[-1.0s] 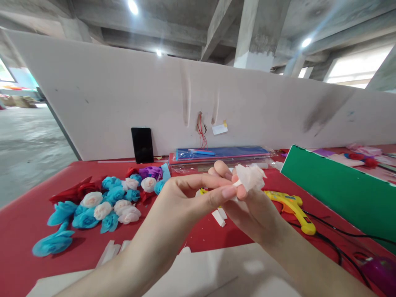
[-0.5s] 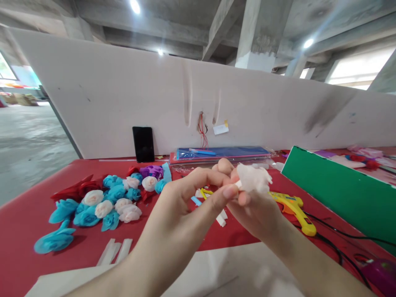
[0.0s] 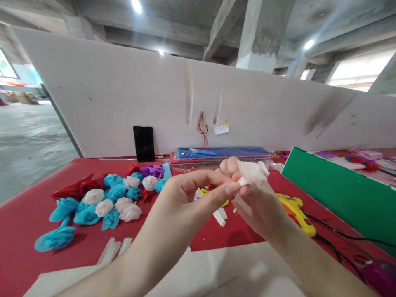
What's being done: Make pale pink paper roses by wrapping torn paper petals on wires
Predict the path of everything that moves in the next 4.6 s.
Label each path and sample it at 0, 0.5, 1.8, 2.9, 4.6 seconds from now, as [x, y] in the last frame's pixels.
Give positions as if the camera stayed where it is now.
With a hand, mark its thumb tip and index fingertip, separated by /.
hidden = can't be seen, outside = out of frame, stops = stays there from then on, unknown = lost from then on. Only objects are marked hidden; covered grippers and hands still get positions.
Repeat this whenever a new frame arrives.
pale pink paper rose: [252, 173] [257, 176] [252, 172] [253, 168] [223, 175]
left hand: [241, 181]/[241, 202] [235, 188]/[243, 206] [220, 187]/[231, 192] [227, 180]/[232, 193] [191, 293]/outside
right hand: [236, 189]/[240, 188] [244, 190]/[242, 190] [237, 181]/[234, 184] [240, 176]/[237, 176] [215, 183]/[217, 184]

